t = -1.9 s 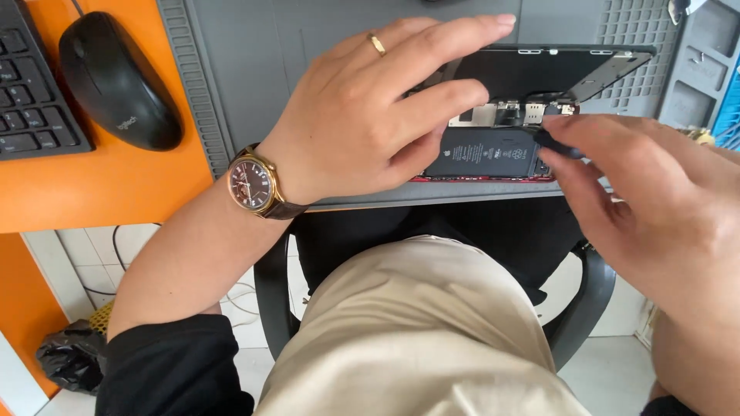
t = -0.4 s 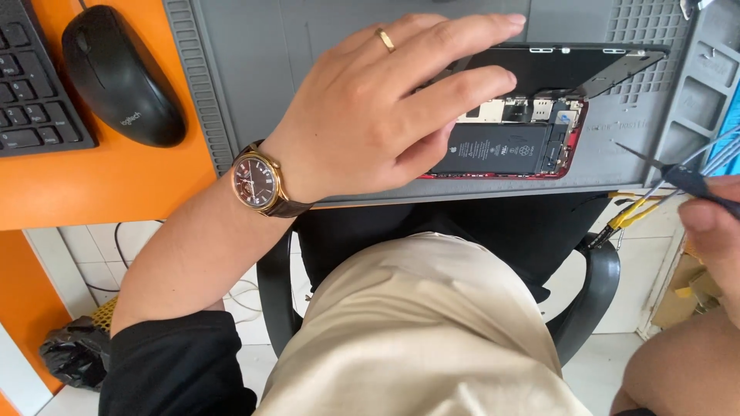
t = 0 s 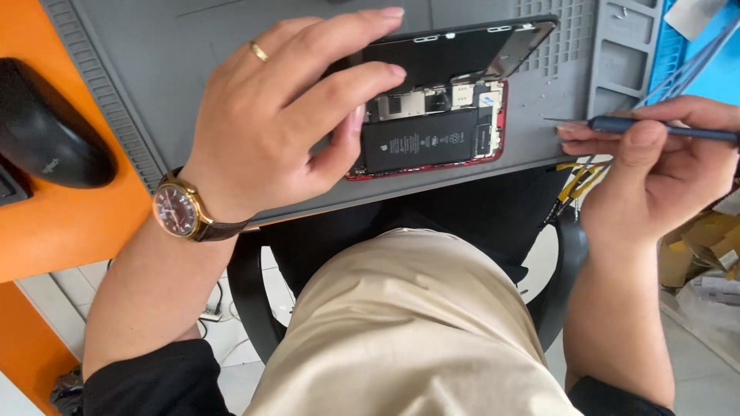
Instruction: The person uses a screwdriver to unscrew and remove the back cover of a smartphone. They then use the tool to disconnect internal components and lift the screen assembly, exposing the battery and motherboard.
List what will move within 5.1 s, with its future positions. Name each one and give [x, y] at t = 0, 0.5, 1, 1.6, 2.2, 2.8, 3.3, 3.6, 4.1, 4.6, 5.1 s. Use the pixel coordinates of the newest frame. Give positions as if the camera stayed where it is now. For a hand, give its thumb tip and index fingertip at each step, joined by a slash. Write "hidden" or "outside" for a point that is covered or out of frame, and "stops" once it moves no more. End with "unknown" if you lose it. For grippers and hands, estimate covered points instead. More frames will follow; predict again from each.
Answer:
blue precision screwdriver: [647, 127] [650, 124] [639, 149] [646, 143] [645, 101] [648, 98] [645, 118] [533, 185] [490, 164] [473, 148] [452, 142]
black smartphone screen panel: [445, 55] [444, 56] [439, 59] [439, 58] [440, 59] [438, 60] [433, 63] [436, 63] [428, 65] [425, 66] [421, 68]
left hand: [344, 83]/[391, 74] [343, 84]/[386, 77] [341, 87]/[384, 80] [341, 85]/[383, 79] [341, 87]/[384, 80] [341, 89]/[383, 82] [339, 94]/[382, 83] [338, 96]/[384, 80] [339, 101]/[380, 88] [335, 105]/[386, 86] [336, 109]/[378, 88]
right hand: [647, 121]/[653, 118] [646, 114]/[643, 116] [610, 143]/[633, 125] [620, 136]/[640, 124] [664, 89]/[655, 95] [671, 82]/[658, 92] [662, 122]/[651, 110] [508, 185]/[529, 165] [465, 161]/[475, 148] [434, 131]/[438, 121] [447, 141]/[433, 148]

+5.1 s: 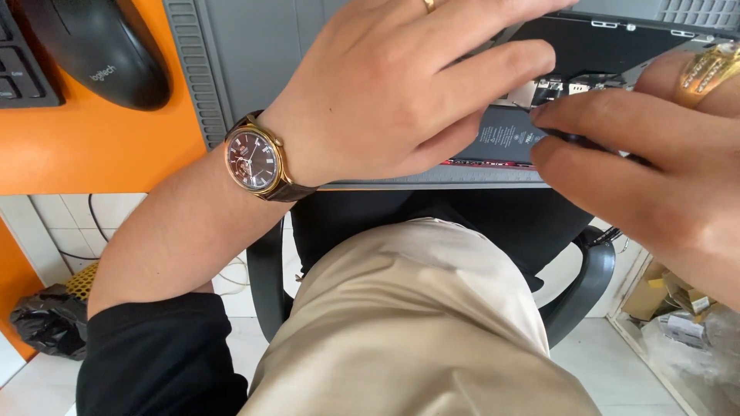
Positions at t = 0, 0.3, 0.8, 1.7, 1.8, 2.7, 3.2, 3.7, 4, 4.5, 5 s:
blue precision screwdriver: [578, 140] [569, 117] [574, 118] [738, 124] outside outside outside outside outside [720, 29] [707, 22]
black smartphone screen panel: [592, 46] [588, 45] [595, 50] [590, 64] [595, 63] [594, 37] [603, 40] [613, 78] [601, 91] [596, 79] [590, 76]
left hand: [458, 74]/[526, 60] [459, 77]/[521, 63] [460, 67]/[523, 59] [518, 33]/[538, 57] [517, 37]/[547, 46] outside outside [537, 79]/[537, 75] [525, 109]/[530, 98] [522, 98]/[527, 89] [518, 94]/[525, 85]
right hand: [573, 137]/[550, 141] [564, 119]/[608, 109] [554, 132]/[628, 139] unknown

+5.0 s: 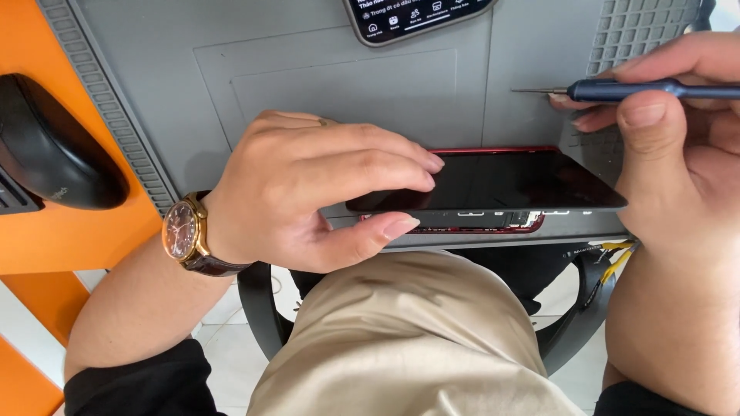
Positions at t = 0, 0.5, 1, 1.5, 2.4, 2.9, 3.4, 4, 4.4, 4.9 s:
blue precision screwdriver: [636, 90] [635, 89] [696, 102] [724, 133] [723, 128] [714, 132] [650, 166] [567, 211] [549, 221] [522, 178]
black smartphone screen panel: [483, 181] [485, 182] [483, 182] [487, 177] [489, 179] [494, 179] [472, 164] [414, 185] [415, 194] [402, 207]
left hand: [410, 204]/[425, 187] [410, 207]/[423, 184] [407, 205]/[420, 185] [408, 195]/[426, 172] [409, 190]/[425, 173] [403, 184]/[427, 170] [394, 151]/[427, 142] [348, 162]/[383, 164] [353, 174]/[382, 171] [337, 193]/[377, 172]
right hand: [637, 87]/[627, 69] [633, 82]/[626, 67] [684, 171]/[636, 118] outside/[730, 126] outside/[721, 122] outside/[710, 128] unknown

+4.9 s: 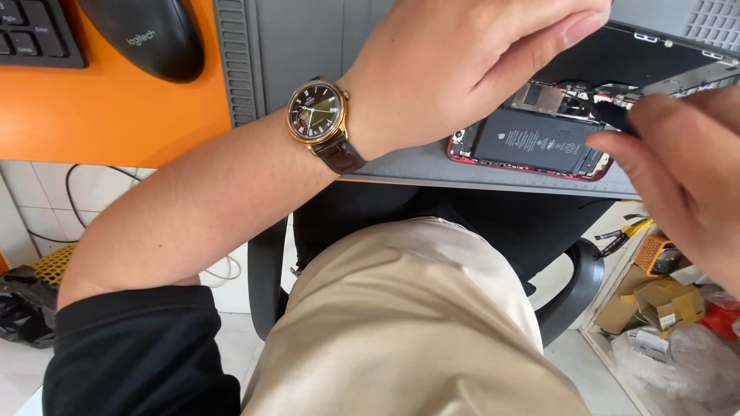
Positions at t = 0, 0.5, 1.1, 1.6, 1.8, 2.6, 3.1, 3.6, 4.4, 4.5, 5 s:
blue precision screwdriver: [616, 117] [639, 115] [632, 122] [736, 166] outside outside outside outside [619, 137] [617, 138] [590, 138]
black smartphone screen panel: [619, 60] [592, 68] [617, 62] [643, 54] [662, 53] [651, 62] [647, 64] [652, 67] [643, 61] [637, 61] [625, 63]
left hand: [578, 25]/[562, 46] [564, 33]/[553, 47] [577, 29]/[567, 47] [589, 29]/[603, 29] [596, 24]/[611, 22] [584, 22]/[590, 28] [580, 29]/[590, 35] [584, 31]/[595, 37] [596, 28]/[601, 30] [594, 27]/[596, 32] [589, 27]/[579, 42]
right hand: [596, 150]/[627, 106] [596, 146]/[661, 128] [603, 133]/[647, 104] unknown

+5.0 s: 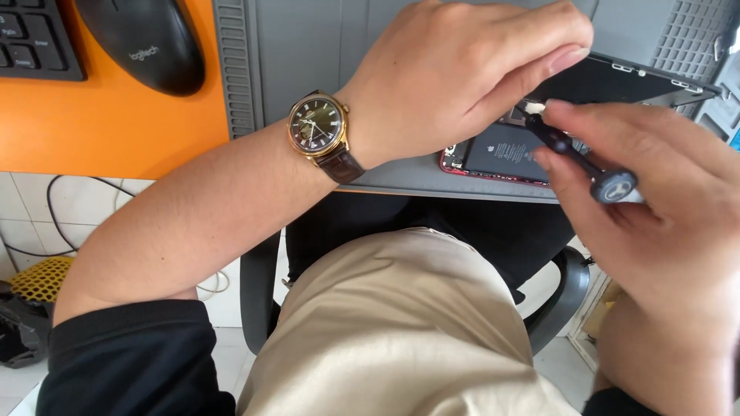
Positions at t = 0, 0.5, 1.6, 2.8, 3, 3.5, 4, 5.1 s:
blue precision screwdriver: [569, 150] [561, 121] [711, 202] outside outside outside outside outside
black smartphone screen panel: [597, 83] [571, 76] [608, 80] stops
left hand: [563, 50]/[555, 63] [553, 49]/[543, 64] [572, 51]/[572, 61] [557, 48]/[568, 52] stops
right hand: [542, 136]/[558, 111] [548, 125]/[628, 153] outside/[720, 199] outside outside outside outside outside/[739, 137]

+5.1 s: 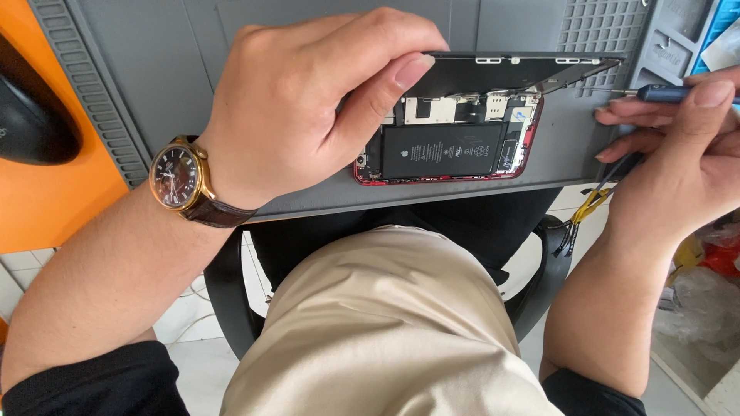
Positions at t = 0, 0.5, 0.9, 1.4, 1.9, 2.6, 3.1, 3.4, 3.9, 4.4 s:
blue precision screwdriver: [688, 95] [691, 93] [689, 92] [691, 97] [680, 132] [675, 133] [674, 128] [666, 165] [555, 192] [586, 176]
left hand: [412, 53]/[432, 54] [412, 53]/[430, 57] [412, 51]/[430, 58] [410, 53]/[430, 59] [412, 52]/[431, 54] [411, 52]/[432, 54] [411, 52]/[432, 54] [412, 50]/[431, 57] [414, 49]/[431, 54] [408, 36]/[425, 37]
right hand: [719, 88]/[685, 89] [721, 86]/[684, 87] [717, 86]/[684, 86] [719, 87]/[687, 87] [683, 135]/[675, 118] [667, 136]/[670, 119] [667, 130]/[667, 114] [666, 172]/[659, 151] [526, 190]/[551, 171] [558, 174]/[585, 161]

